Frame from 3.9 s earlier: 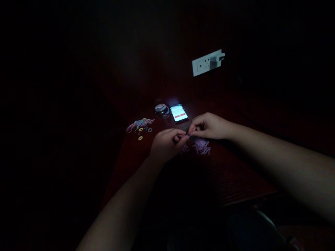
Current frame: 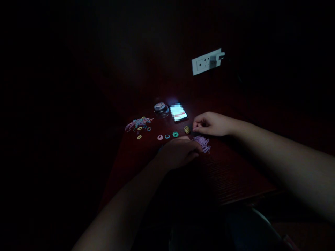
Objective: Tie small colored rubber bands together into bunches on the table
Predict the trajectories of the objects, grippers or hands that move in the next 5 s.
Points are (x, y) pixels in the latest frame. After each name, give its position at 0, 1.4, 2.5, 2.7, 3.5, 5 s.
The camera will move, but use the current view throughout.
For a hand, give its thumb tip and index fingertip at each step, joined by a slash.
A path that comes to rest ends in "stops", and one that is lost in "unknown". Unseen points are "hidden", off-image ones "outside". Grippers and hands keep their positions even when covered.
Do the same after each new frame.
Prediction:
left hand: (197, 154)/(200, 153) (200, 147)/(203, 149) (136, 134)/(136, 130) (142, 132)/(141, 132) (147, 135)/(147, 129) (182, 128)/(178, 124)
right hand: (194, 133)/(196, 133) (194, 132)/(195, 132) (194, 123)/(199, 125) (193, 122)/(199, 125) (192, 123)/(199, 126) (187, 129)/(183, 125)

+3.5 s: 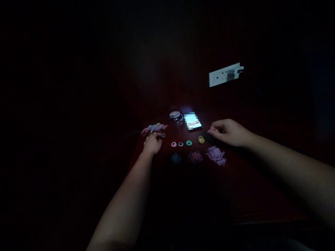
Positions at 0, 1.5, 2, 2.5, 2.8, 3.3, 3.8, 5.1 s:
left hand: (160, 140)/(161, 135) (197, 137)/(193, 133) (197, 138)/(194, 135) (198, 139)/(194, 136) (198, 140)/(194, 137) (197, 141)/(195, 138) (189, 138)/(188, 136) (199, 143)/(197, 141)
right hand: (207, 133)/(214, 137) (202, 139)/(197, 134) (202, 137)/(199, 138) (203, 139)/(200, 139) (202, 141)/(201, 141) (203, 139)/(201, 140) (203, 125)/(197, 118) (201, 143)/(201, 144)

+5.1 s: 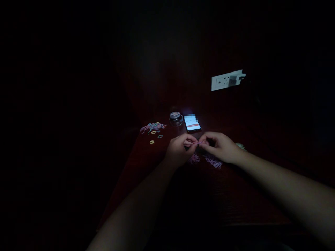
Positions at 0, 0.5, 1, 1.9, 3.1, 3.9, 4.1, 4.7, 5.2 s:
small purple rubber band: (198, 143) (200, 145) (203, 144) (200, 147) (209, 148) hidden hidden hidden hidden
left hand: (197, 145)/(196, 143) (196, 146)/(196, 143) (190, 156)/(193, 153) (198, 150)/(200, 149) (193, 147)/(194, 149) (164, 133)/(164, 130) (158, 135)/(158, 132) (159, 139)/(160, 135) (158, 140)/(159, 139)
right hand: (199, 145)/(199, 146) (202, 144)/(201, 146) (206, 143)/(204, 144) (203, 146)/(200, 146) (215, 148)/(214, 149) (216, 134)/(215, 137) stops

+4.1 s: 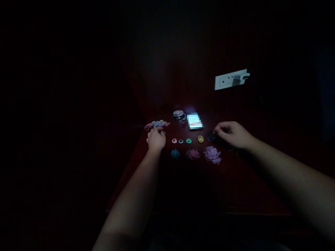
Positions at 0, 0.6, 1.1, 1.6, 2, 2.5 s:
yellow hair tie ring: (157, 139) (157, 139) (157, 139) (157, 139) (157, 139) (163, 142)
blue hair tie ring: hidden (163, 134) (163, 135) (170, 137) stops
left hand: (162, 132)/(162, 129) (163, 136)/(164, 132) (161, 136)/(163, 136) (169, 135)/(168, 135) (153, 139)/(155, 138) (162, 142)/(162, 144)

